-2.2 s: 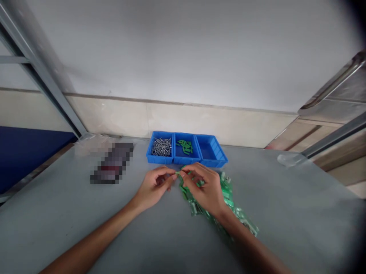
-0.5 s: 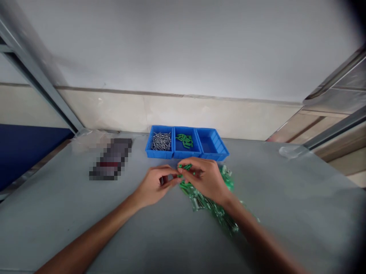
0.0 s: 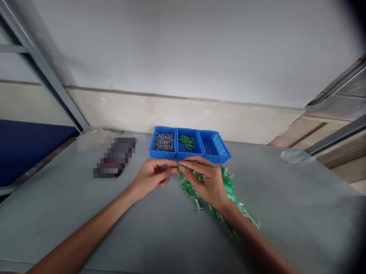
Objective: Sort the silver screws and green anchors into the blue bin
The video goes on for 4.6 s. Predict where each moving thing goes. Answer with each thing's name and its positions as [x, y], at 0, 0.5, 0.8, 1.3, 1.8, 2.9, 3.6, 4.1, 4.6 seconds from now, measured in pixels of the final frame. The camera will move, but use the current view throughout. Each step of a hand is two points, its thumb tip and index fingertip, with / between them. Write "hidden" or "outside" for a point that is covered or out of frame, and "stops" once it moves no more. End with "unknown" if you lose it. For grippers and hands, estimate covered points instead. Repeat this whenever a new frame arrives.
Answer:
green wall anchor: hidden hidden hidden hidden hidden [183, 176] [179, 168] [182, 172] [178, 167]
left hand: [178, 170]/[180, 167] [177, 167]/[176, 168] [175, 162]/[175, 168] [179, 166]/[179, 174] [179, 173]/[180, 176] [182, 180]/[185, 178] [178, 170]/[181, 170] [179, 175]/[181, 171] [179, 170]/[181, 168]
right hand: [185, 169]/[177, 166] [183, 169]/[178, 165] [184, 169]/[178, 164] [190, 166]/[183, 160] [202, 158]/[198, 155] [190, 162]/[187, 161] [186, 170]/[181, 169] stops

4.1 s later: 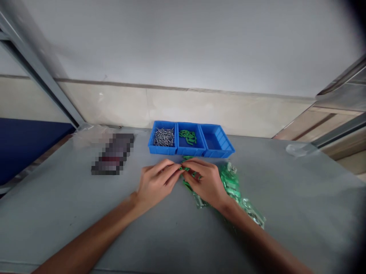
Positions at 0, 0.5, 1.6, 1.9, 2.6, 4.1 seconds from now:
left hand: [179, 171]/[182, 167] [179, 166]/[182, 164] [180, 175]/[183, 171] [178, 175]/[183, 172] [174, 173]/[185, 171] [173, 163]/[177, 162]
right hand: [187, 170]/[179, 168] [186, 168]/[180, 166] [209, 152]/[205, 145] [203, 157]/[197, 158] [200, 161]/[194, 162] [181, 175]/[179, 175]

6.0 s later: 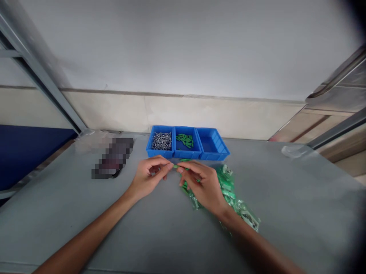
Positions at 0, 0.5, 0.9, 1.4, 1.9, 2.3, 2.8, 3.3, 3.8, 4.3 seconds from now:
pile of green anchors: [186, 175] [186, 175] [186, 175] [183, 173] [175, 171] [178, 168] stops
left hand: [173, 166]/[174, 171] [175, 170]/[175, 176] [183, 189]/[189, 185] [178, 186]/[187, 185] [174, 179]/[178, 178] [173, 173]/[178, 172] [173, 166]/[177, 160] [175, 171]/[182, 164] [175, 169]/[177, 167] [177, 171]/[178, 168]
right hand: [181, 169]/[175, 167] [196, 144]/[190, 133] [208, 171]/[200, 168] [198, 170]/[197, 172] [190, 168]/[183, 170] [193, 169]/[186, 170] [179, 169]/[174, 168] [179, 169]/[176, 170] [180, 167]/[175, 167] [179, 171]/[173, 167]

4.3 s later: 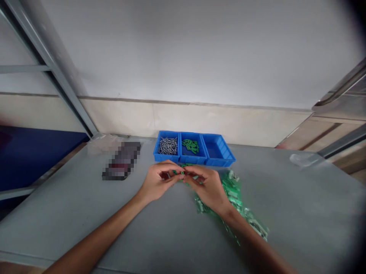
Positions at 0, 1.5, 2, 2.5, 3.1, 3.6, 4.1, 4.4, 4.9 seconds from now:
left hand: [184, 176]/[185, 173] [183, 184]/[184, 181] [179, 181]/[184, 179] [180, 181]/[181, 182] [186, 176]/[187, 173] [185, 178]/[185, 176] [182, 176]/[183, 173] [184, 179]/[185, 176] [183, 176]/[185, 175]
right hand: [186, 176]/[180, 172] [212, 143]/[217, 133] [209, 162]/[208, 156] [202, 168]/[199, 163] [192, 180]/[186, 174] [191, 180]/[188, 177] stops

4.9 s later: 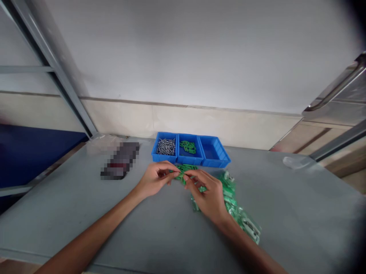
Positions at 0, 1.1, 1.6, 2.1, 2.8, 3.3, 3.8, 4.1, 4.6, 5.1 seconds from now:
green wall anchor: [182, 174] [183, 176] [183, 174] [195, 137] hidden hidden hidden hidden hidden hidden
green wall anchor: hidden hidden hidden hidden hidden [179, 174] [184, 177] [184, 176] [189, 160] hidden
right hand: [188, 178]/[184, 177] [188, 179]/[183, 176] [187, 179]/[183, 176] [202, 144]/[200, 135] [193, 167]/[191, 163] [184, 176]/[179, 174] [183, 180]/[177, 180] [184, 179]/[178, 179] [197, 164]/[190, 159] [206, 155]/[200, 148]

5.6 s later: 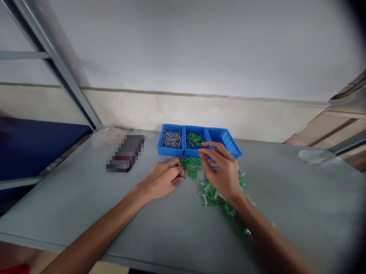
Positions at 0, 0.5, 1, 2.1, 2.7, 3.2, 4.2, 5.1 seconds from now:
green wall anchor: hidden [190, 166] [183, 158] [190, 162] hidden hidden hidden hidden
green wall anchor: hidden hidden hidden hidden hidden hidden [181, 176] [188, 168]
left hand: [182, 176]/[182, 177] [189, 168]/[190, 172] [184, 161]/[183, 157] [185, 163]/[185, 163] [179, 168]/[183, 163] [179, 168]/[181, 167] [177, 174]/[180, 177] [184, 168]/[187, 166]
right hand: [204, 154]/[197, 152] [198, 160]/[189, 159] [191, 163]/[184, 162] [192, 165]/[188, 163] [210, 152]/[206, 143] [204, 159]/[198, 158] [198, 164]/[192, 164] [191, 170]/[185, 167]

